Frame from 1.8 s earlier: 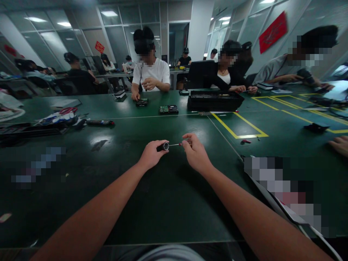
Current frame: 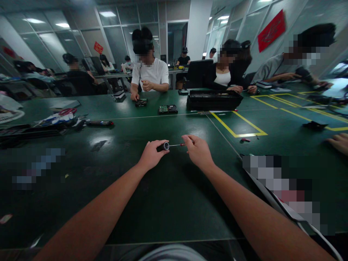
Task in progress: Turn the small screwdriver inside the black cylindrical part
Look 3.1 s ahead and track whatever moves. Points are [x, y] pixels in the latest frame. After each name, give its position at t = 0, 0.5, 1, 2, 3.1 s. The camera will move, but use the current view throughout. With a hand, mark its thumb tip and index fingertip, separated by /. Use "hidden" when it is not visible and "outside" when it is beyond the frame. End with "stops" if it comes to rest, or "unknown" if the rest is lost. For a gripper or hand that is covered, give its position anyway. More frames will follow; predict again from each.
black cylindrical part: [163, 147] [162, 147] [162, 146] [165, 142] [159, 138]
small red-handled screwdriver: [181, 144] [180, 144] [180, 143] [188, 135] [184, 137]
left hand: [167, 150]/[169, 142] [167, 150]/[169, 141] [166, 149]/[168, 141] [168, 145]/[169, 136] [167, 138]/[169, 138]
right hand: [184, 136]/[181, 139] [184, 138]/[181, 138] [182, 140]/[182, 137] [185, 138]/[185, 132] [184, 134]/[182, 131]

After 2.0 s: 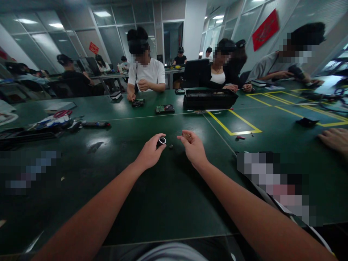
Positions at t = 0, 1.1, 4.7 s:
black cylindrical part: [161, 142] [156, 138] [30, 174]
small red-handled screwdriver: [184, 135] [181, 136] [176, 139]
left hand: [164, 145]/[165, 136] [163, 138]/[165, 138] [43, 169]/[43, 159]
right hand: [181, 137]/[181, 131] [180, 134]/[178, 130] [176, 163]/[171, 139]

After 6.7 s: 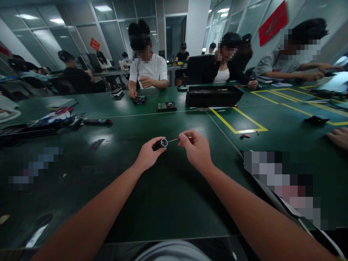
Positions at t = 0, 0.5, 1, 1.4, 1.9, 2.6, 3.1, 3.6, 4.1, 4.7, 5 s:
right hand: [180, 135]/[179, 137] [181, 133]/[181, 137] [181, 134]/[181, 137] [183, 132]/[182, 136] [182, 131]/[184, 141] [183, 132]/[178, 137] [182, 135]/[178, 135] [179, 138]/[179, 135] [191, 128]/[189, 134] [184, 131]/[183, 136] [188, 127]/[182, 138]

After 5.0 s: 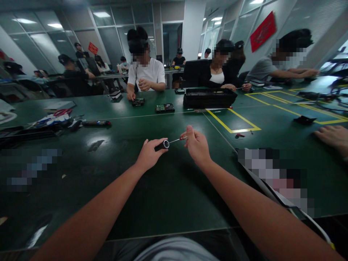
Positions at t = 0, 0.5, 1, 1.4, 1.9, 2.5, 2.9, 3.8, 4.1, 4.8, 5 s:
right hand: [187, 126]/[181, 137] [184, 132]/[180, 136] [190, 127]/[188, 135] [186, 128]/[184, 133] [182, 131]/[181, 136] [182, 134]/[177, 132] [183, 133]/[181, 132] [189, 127]/[187, 132] [187, 128]/[185, 133] [182, 129]/[182, 135] [183, 133]/[181, 136]

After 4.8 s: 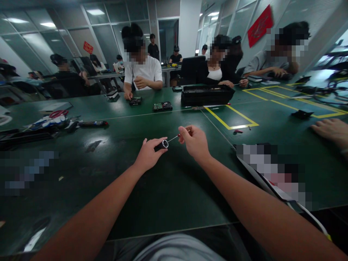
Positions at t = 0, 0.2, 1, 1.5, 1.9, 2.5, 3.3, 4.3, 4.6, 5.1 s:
right hand: [180, 127]/[180, 133] [180, 131]/[178, 134] [180, 130]/[179, 130] [185, 125]/[183, 131] [180, 126]/[181, 135] [180, 130]/[176, 131] [188, 125]/[188, 132] [183, 127]/[183, 134] [186, 125]/[185, 132] [189, 124]/[188, 128]

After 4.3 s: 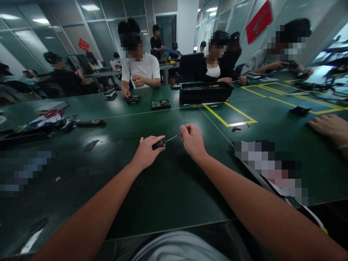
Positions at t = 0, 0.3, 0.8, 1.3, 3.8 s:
black cylindrical part: [159, 144] [159, 145] [159, 144] [151, 137] hidden
small red-handled screwdriver: [179, 135] [181, 133] [182, 132] [183, 130] [179, 144]
left hand: [163, 147]/[165, 137] [163, 148]/[165, 138] [163, 147]/[165, 137] [155, 137]/[156, 133] unknown
right hand: [182, 125]/[181, 132] [184, 123]/[184, 130] [187, 122]/[186, 126] [186, 121]/[184, 128] [177, 128]/[176, 136]

